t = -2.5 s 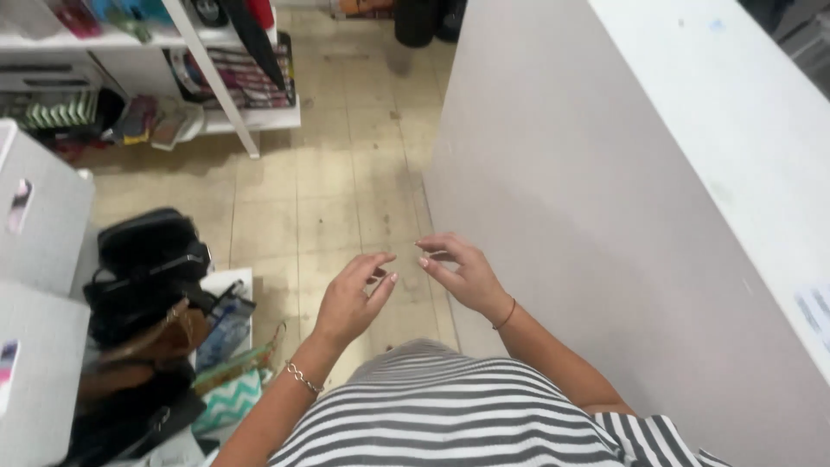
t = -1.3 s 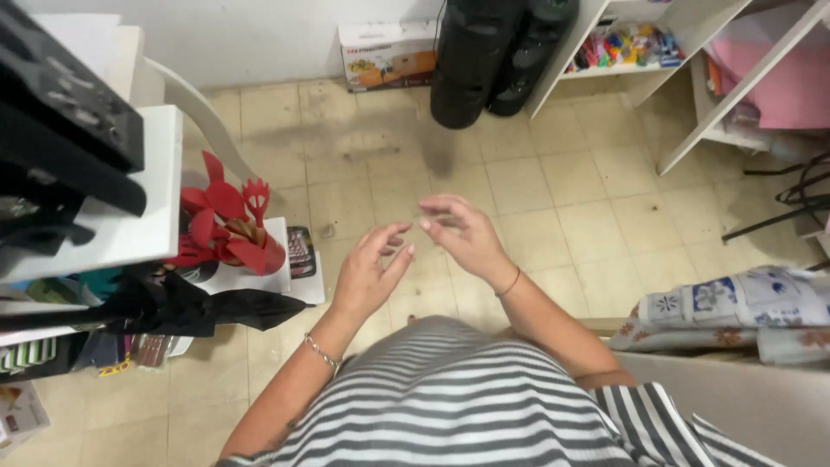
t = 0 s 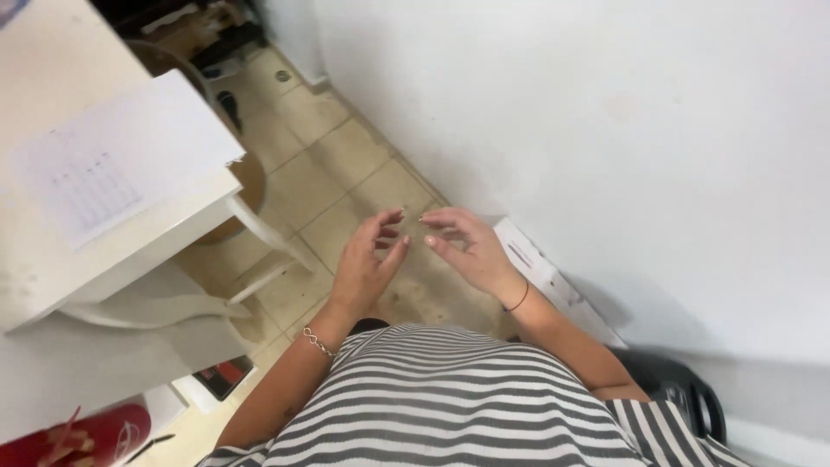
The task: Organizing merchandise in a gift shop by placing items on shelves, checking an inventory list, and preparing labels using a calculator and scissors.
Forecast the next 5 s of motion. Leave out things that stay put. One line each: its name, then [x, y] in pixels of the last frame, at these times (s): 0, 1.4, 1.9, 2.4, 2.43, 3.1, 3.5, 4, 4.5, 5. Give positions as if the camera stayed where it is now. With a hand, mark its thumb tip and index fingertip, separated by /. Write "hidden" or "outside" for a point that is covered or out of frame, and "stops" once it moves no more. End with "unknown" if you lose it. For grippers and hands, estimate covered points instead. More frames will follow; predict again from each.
handwritten list sheet: [123, 158] [118, 124] [131, 140] [189, 171] [198, 174] [450, 298] [493, 433] outside outside outside
left hand: [408, 241]/[398, 211] [114, 142]/[112, 191] [138, 182]/[157, 227] [245, 184]/[252, 201] [255, 185]/[263, 202] [503, 276]/[501, 287] [546, 410]/[541, 415] outside outside outside
right hand: [424, 239]/[423, 219] [119, 83]/[96, 77] [89, 107]/[60, 114] [138, 140]/[116, 163] [149, 146]/[127, 169] [405, 294]/[388, 325] [453, 445]/outside outside outside outside

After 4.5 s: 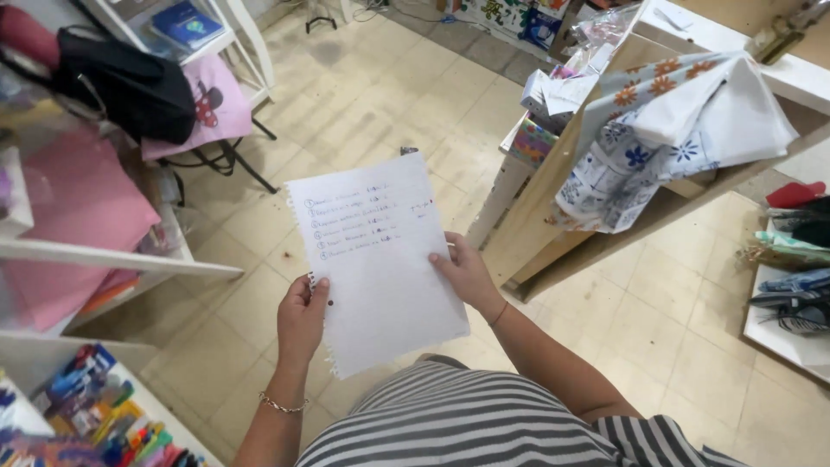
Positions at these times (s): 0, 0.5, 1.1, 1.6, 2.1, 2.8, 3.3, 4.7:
handwritten list sheet: [379, 265] [371, 73] outside outside outside outside outside outside
left hand: [322, 284]/[322, 280] [332, 91]/[332, 93] outside outside outside outside outside outside
right hand: [428, 255]/[434, 236] [416, 95]/[424, 87] outside outside outside outside outside outside

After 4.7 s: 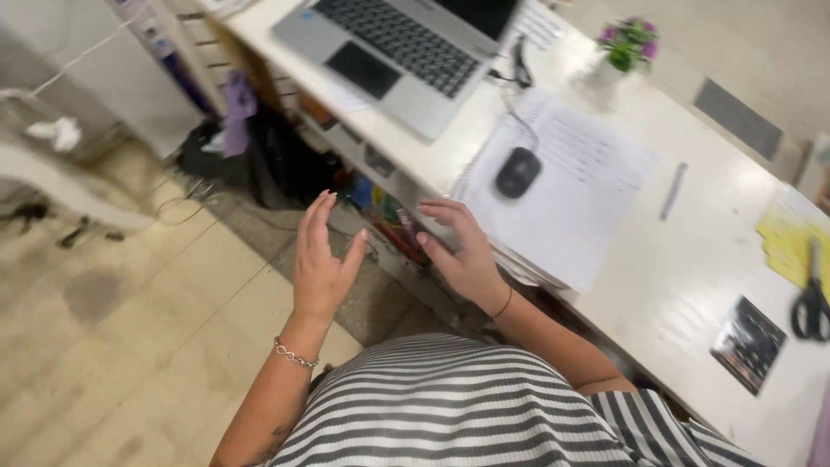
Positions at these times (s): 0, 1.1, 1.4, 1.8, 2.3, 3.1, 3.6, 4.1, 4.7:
small colorful flyer: hidden outside outside outside outside outside outside outside [173, 397]
left hand: [361, 232]/[331, 196] outside outside outside outside outside outside outside [154, 418]/[162, 408]
right hand: [419, 234]/[420, 206] outside outside outside outside outside outside outside [163, 407]/[161, 401]

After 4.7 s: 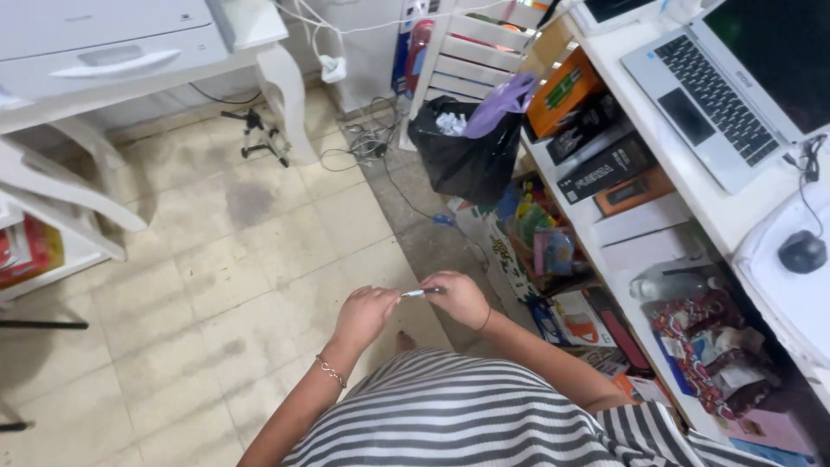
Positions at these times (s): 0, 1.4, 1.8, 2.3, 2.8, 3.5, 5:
small colorful flyer: [416, 292] [451, 128] hidden hidden hidden hidden hidden
left hand: [398, 301]/[398, 298] [442, 155]/[442, 158] [438, 161]/[436, 164] [419, 154]/[419, 158] [254, 284]/[230, 280] outside unknown
right hand: [423, 294]/[421, 290] [467, 117]/[462, 105] [455, 157]/[450, 150] [422, 140]/[420, 139] [239, 227]/[229, 230] outside unknown

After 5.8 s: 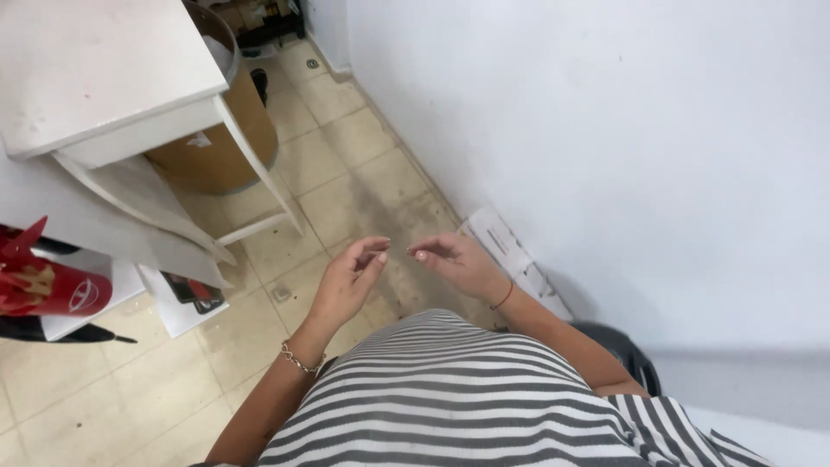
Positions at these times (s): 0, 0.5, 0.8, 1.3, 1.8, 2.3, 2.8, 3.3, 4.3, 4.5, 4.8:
pink calculator: hidden outside outside outside outside outside outside [254, 10] [366, 333] [391, 440] outside
left hand: [384, 254]/[387, 239] [298, 61]/[299, 56] outside outside outside outside outside [277, 20]/[274, 37] [385, 293]/[414, 342] [410, 403]/[438, 451] outside
right hand: [413, 253]/[409, 248] [331, 53]/[330, 61] outside outside outside outside outside outside/[221, 0] [315, 335]/[327, 363] [346, 457]/outside outside

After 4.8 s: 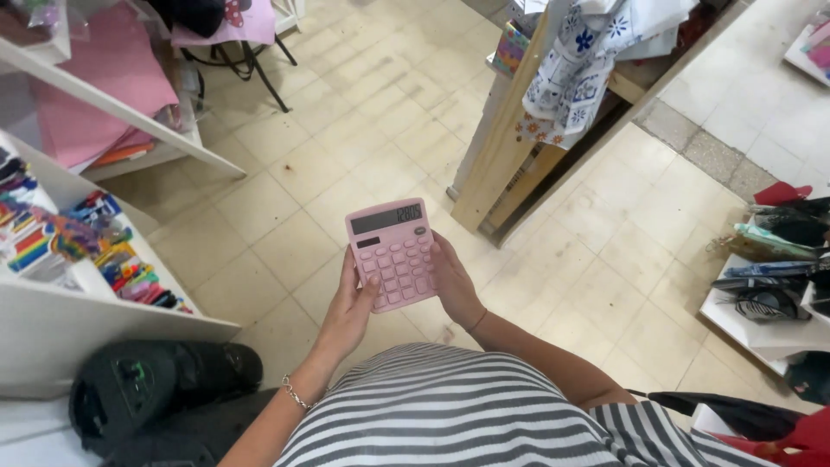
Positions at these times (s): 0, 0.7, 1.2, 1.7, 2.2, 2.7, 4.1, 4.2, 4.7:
pink calculator: [393, 254] outside outside outside outside outside outside outside outside
left hand: [382, 268]/[354, 233] outside outside outside outside outside outside outside outside
right hand: [434, 244]/[424, 233] outside outside outside outside outside outside outside outside

